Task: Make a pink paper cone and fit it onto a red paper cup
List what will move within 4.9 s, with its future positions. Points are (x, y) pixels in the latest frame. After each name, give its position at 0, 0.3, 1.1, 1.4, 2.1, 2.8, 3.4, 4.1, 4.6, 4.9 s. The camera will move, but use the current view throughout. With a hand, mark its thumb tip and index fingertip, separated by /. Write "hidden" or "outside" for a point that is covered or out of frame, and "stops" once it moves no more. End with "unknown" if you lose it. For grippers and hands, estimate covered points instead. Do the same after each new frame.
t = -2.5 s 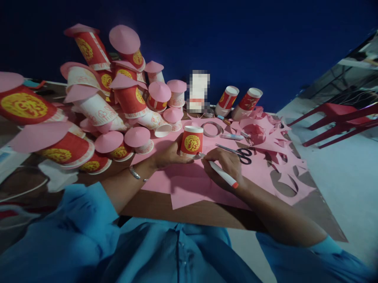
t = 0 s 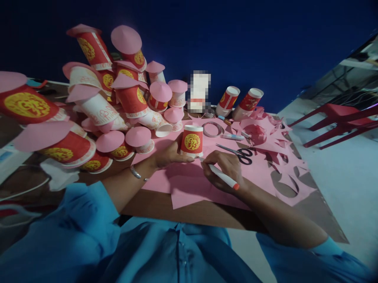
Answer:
white marker with red end: (223, 175) (224, 177) (221, 177) (221, 177) (228, 162) (222, 176) stops
right hand: (204, 162)/(205, 167) (205, 164)/(205, 168) (202, 163)/(203, 167) (203, 165)/(204, 169) (210, 151)/(214, 148) (203, 163)/(205, 164) (205, 162)/(205, 165) stops

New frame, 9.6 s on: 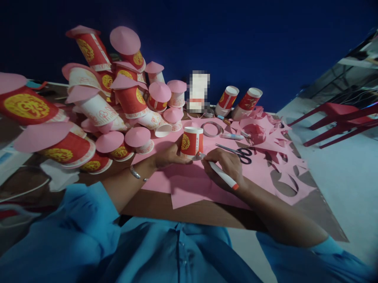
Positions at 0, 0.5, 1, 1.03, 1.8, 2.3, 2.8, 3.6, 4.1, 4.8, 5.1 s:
white marker with red end: (223, 175) (223, 175) (223, 174) (223, 174) (222, 175) (221, 174) (222, 175) (225, 179) (223, 176) (215, 176) (222, 175)
right hand: (204, 158)/(206, 163) (204, 158)/(205, 163) (206, 157)/(207, 163) (206, 157)/(207, 163) (205, 159)/(205, 165) (204, 159)/(205, 164) (203, 159)/(205, 164) (204, 160)/(205, 166) (203, 162)/(205, 162) (198, 166)/(199, 162) (202, 163)/(204, 162)

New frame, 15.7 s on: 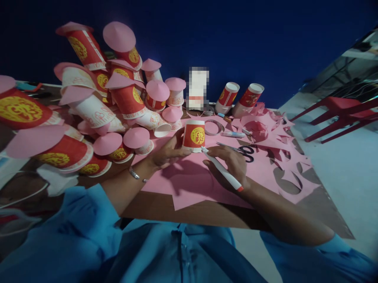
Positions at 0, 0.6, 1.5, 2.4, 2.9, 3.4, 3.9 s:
left hand: (192, 154)/(195, 127) (194, 158)/(197, 132) (194, 160)/(199, 137) (193, 161)/(198, 136) (194, 162)/(199, 140) stops
right hand: (204, 159)/(207, 156) (204, 162)/(207, 163) stops

